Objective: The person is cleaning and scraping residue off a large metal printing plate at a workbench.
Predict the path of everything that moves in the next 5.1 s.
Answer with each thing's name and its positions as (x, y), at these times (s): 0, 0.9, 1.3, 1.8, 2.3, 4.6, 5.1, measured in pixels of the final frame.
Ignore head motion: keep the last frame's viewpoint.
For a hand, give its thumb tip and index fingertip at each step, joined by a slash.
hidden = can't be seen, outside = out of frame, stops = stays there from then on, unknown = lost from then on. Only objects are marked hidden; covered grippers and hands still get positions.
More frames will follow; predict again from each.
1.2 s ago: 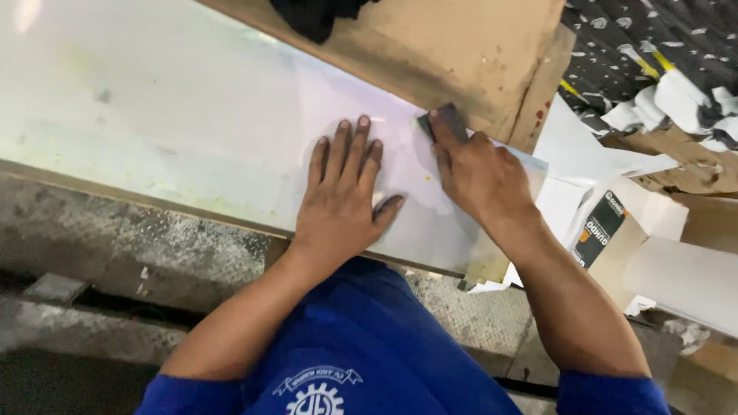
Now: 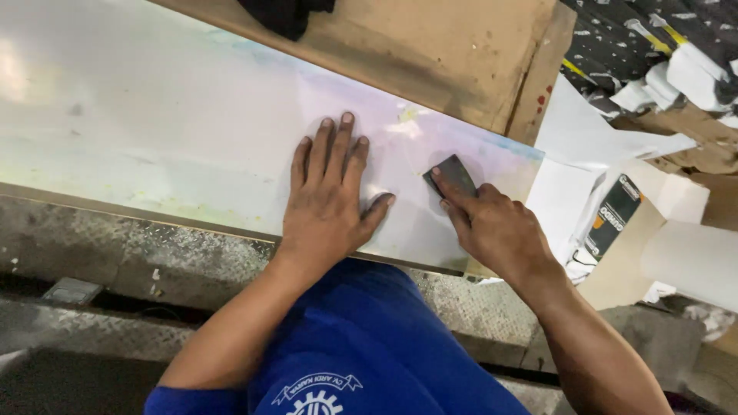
small flat metal scraper: (451, 176) (425, 185) (410, 164) (404, 156) (368, 149) (354, 210) (353, 205)
large metal printing plate: (236, 136) (236, 136) (217, 140) (209, 131) (188, 129) hidden (319, 135)
left hand: (385, 195)/(356, 135) (336, 172)/(312, 118) (314, 160)/(279, 103) (310, 159)/(274, 101) (310, 159)/(273, 100) unknown
right hand: (444, 202)/(429, 168) (423, 209)/(406, 177) (402, 191)/(387, 159) (398, 190)/(381, 156) (368, 177)/(346, 145) (373, 252)/(341, 217) (367, 248)/(338, 212)

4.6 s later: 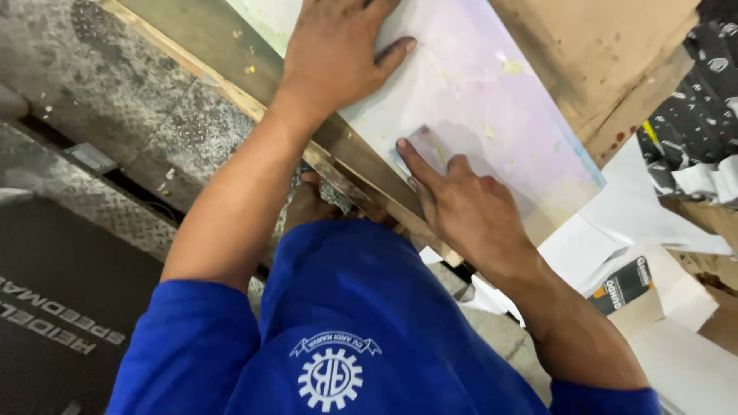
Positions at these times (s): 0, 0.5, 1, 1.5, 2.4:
small flat metal scraper: (423, 150) (424, 145) (409, 133) (414, 128) (402, 129)
large metal printing plate: hidden (416, 66) (415, 69) (421, 64) (399, 56)
right hand: (424, 198)/(406, 153) (421, 192)/(406, 147) (402, 173)/(384, 132) (406, 168)/(391, 128) (400, 161)/(381, 120)

